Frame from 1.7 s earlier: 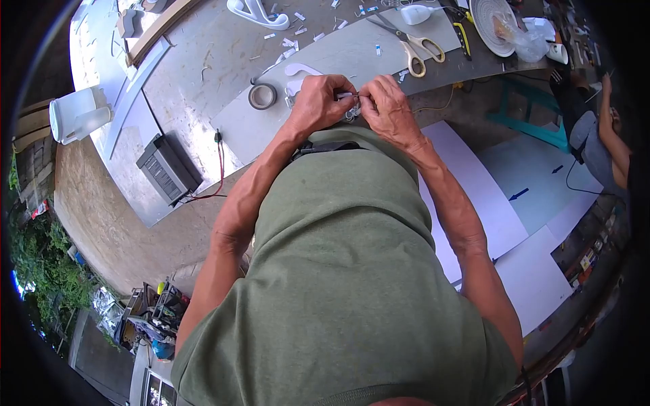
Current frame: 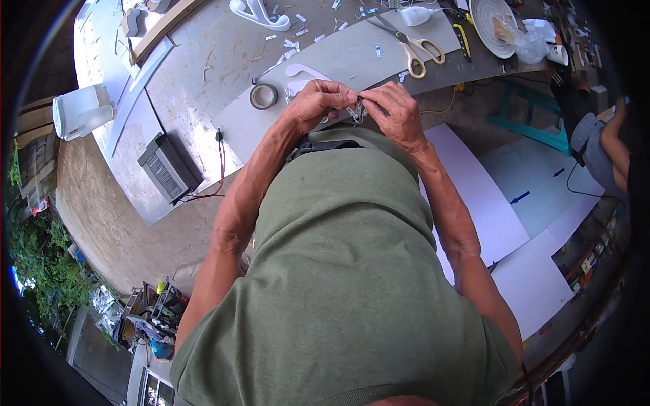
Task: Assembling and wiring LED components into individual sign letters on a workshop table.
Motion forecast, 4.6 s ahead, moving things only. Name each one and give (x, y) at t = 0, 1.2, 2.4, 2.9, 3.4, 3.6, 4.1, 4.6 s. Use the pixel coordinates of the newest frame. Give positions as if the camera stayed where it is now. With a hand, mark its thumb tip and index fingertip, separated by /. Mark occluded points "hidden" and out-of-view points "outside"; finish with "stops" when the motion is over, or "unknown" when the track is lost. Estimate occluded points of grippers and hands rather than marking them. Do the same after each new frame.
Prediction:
white wired LED module string: (355, 110) (359, 116) (360, 108) (358, 113) (357, 111) (355, 112) (357, 115) (346, 91)
left hand: (351, 100)/(355, 100) (359, 106)/(359, 104) (360, 102)/(353, 99) (356, 106)/(357, 100) (357, 101)/(357, 102) (353, 98)/(356, 101) (360, 104)/(359, 106) (332, 78)/(336, 81)
right hand: (366, 104)/(365, 95) (369, 103)/(368, 105) (367, 103)/(367, 97) (367, 107)/(368, 102) (370, 102)/(369, 98) (365, 107)/(366, 98) (367, 108)/(369, 105) (357, 96)/(354, 77)

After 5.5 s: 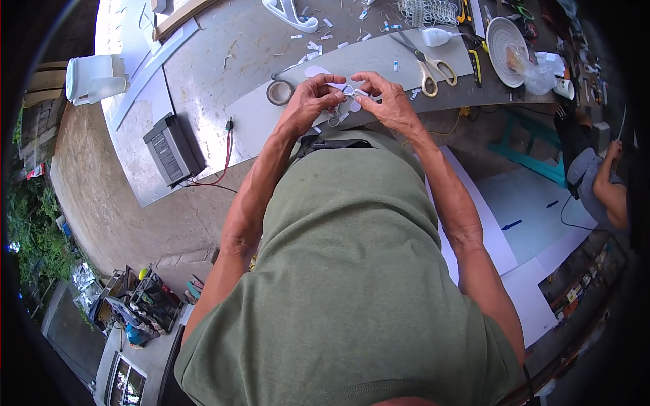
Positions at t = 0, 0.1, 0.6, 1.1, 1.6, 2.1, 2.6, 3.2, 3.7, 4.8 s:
white wired LED module string: (346, 97) (346, 98) (346, 107) (344, 112) (342, 110) (346, 111) (347, 110) stops
left hand: (342, 95)/(343, 83) (344, 96)/(345, 83) (347, 103)/(348, 85) (348, 107)/(353, 88) (350, 107)/(349, 89) (353, 111)/(354, 93) (347, 107)/(352, 88) stops
right hand: (358, 100)/(354, 78) (360, 98)/(355, 77) (355, 102)/(349, 83) (354, 102)/(348, 89) (358, 100)/(355, 86) (354, 102)/(350, 90) (359, 106)/(352, 93) (357, 110)/(354, 102) (358, 107)/(352, 95) (359, 107)/(357, 96)

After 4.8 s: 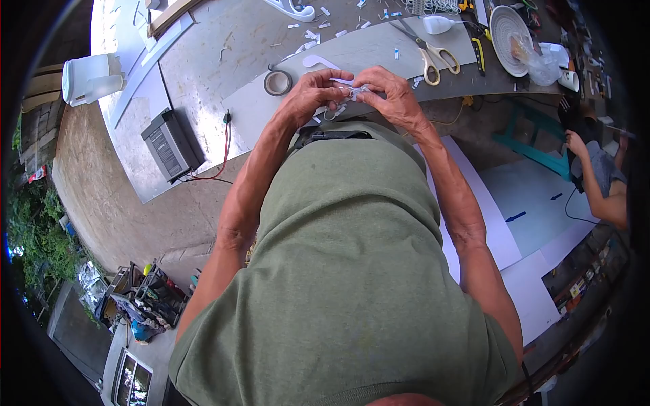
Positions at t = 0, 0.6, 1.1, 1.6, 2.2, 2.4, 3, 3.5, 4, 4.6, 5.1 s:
white wired LED module string: (348, 96) (345, 99) (345, 97) (344, 100) (332, 99) (328, 101) (361, 91) stops
roll of black electrical tape: (278, 83) (278, 83) (278, 83) (278, 83) (278, 83) (275, 84) (283, 123) (265, 145) (259, 138) (322, 124) (344, 102)
left hand: (348, 92)/(351, 80) (344, 92)/(348, 80) (349, 99)/(350, 84) (349, 89)/(349, 83) (293, 83)/(262, 65) (294, 86)/(267, 69) (295, 135)/(296, 102) (283, 149)/(283, 115) (281, 132)/(276, 117) (329, 139)/(331, 103) (350, 113)/(341, 62)
right hand: (359, 96)/(356, 84) (360, 97)/(353, 90) (361, 96)/(355, 90) (359, 90)/(356, 82) (355, 86)/(354, 76) (355, 75)/(355, 65) (306, 103)/(306, 93) (288, 121)/(292, 117) (284, 125)/(286, 123) (343, 67)/(344, 71) (351, 36)/(354, 54)

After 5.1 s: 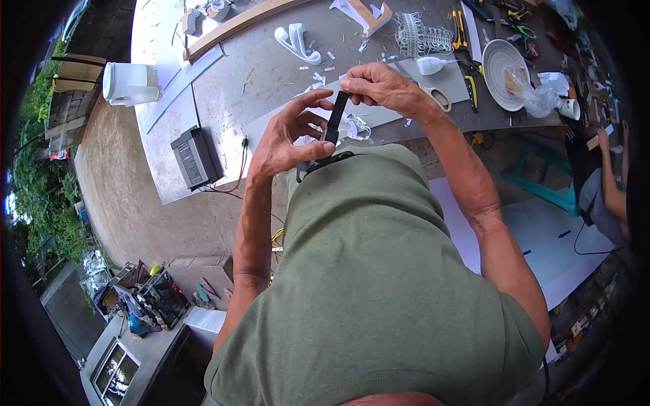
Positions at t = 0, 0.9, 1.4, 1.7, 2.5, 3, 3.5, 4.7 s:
roll of black electrical tape: (325, 139) (328, 132) (315, 138) (311, 136) (318, 138) (319, 138) (322, 139) (290, 116)
cream-handled scissors: (431, 93) (418, 91) (424, 106) (404, 137) (391, 134) (388, 134) (387, 134) (408, 87)
left hand: (332, 147)/(332, 105) (333, 143)/(345, 101) (322, 148)/(329, 83) (318, 149)/(330, 76) (324, 151)/(335, 77) (325, 153)/(336, 80) (327, 153)/(338, 81) (288, 105)/(310, 87)
right hand: (340, 83)/(345, 97) (424, 106)/(432, 89) (433, 129)/(433, 120) (426, 163)/(417, 146) (410, 159)/(404, 144) (406, 157)/(401, 144) (405, 156)/(400, 144) (371, 102)/(370, 83)

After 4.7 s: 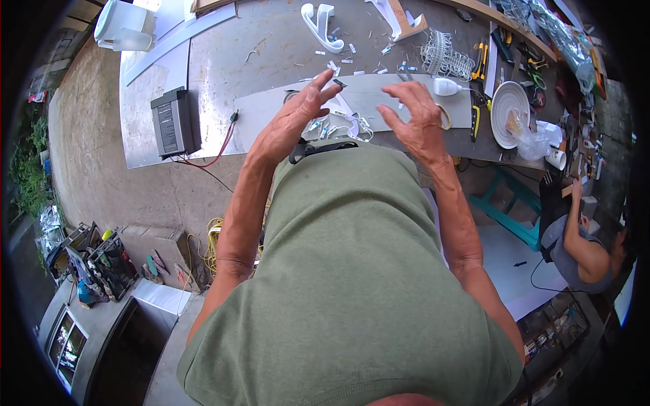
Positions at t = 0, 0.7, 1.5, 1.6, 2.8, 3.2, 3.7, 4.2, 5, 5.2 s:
white wired LED module string: (340, 127) (340, 127) (354, 125) (349, 124) (346, 123) (342, 120) stops
small piece of black tape: (339, 83) (355, 106) (352, 139) (356, 138) (364, 119) (362, 114) (358, 115) (346, 119) stops
left hand: (310, 89)/(328, 75) (342, 108)/(334, 94) (346, 141)/(345, 135) (340, 140)/(342, 128) (340, 121)/(344, 116) (339, 122)/(342, 115) (343, 114)/(346, 106) (338, 120)/(340, 104) (339, 122)/(342, 107) (339, 121)/(343, 111)
right hand: (386, 108)/(391, 89) (362, 107)/(362, 106) (353, 145)/(353, 142) (359, 144)/(358, 143) (368, 126)/(363, 122) (366, 121)/(359, 118) (364, 117)/(360, 116) (350, 120)/(349, 121) stops

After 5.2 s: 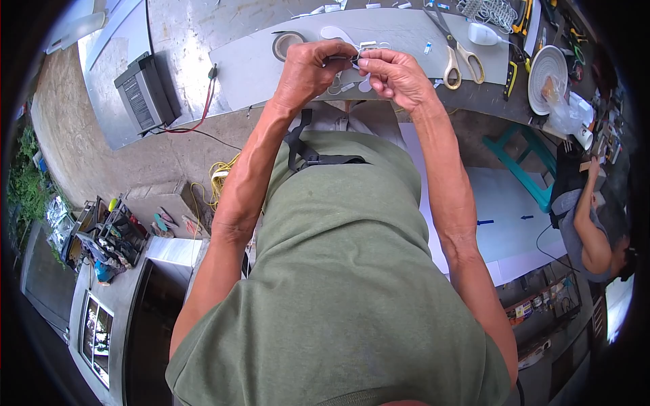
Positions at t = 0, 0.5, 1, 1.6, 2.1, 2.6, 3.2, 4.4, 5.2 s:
white wired LED module string: (349, 69) (348, 70) (345, 66) (340, 65) (335, 70) (333, 75) (338, 66) (345, 72) (348, 70)
small piece of black tape: (355, 61) (356, 54) (353, 47) (343, 61) (332, 65) (326, 67) (333, 49) (340, 61) (339, 65)
left hand: (347, 64)/(352, 51) (352, 61)/(351, 47) (350, 55)/(344, 48) (335, 61)/(333, 57) (321, 67)/(321, 59) (320, 68)/(317, 63) (336, 66)/(327, 45) (345, 72)/(338, 55) (341, 80)/(340, 56)
right hand: (362, 63)/(359, 59) (367, 57)/(361, 52) (362, 54)/(358, 49) (351, 64)/(342, 65) (348, 64)/(326, 40) (340, 73)/(318, 47) (344, 56)/(341, 29) (351, 64)/(342, 52) (354, 63)/(348, 48)

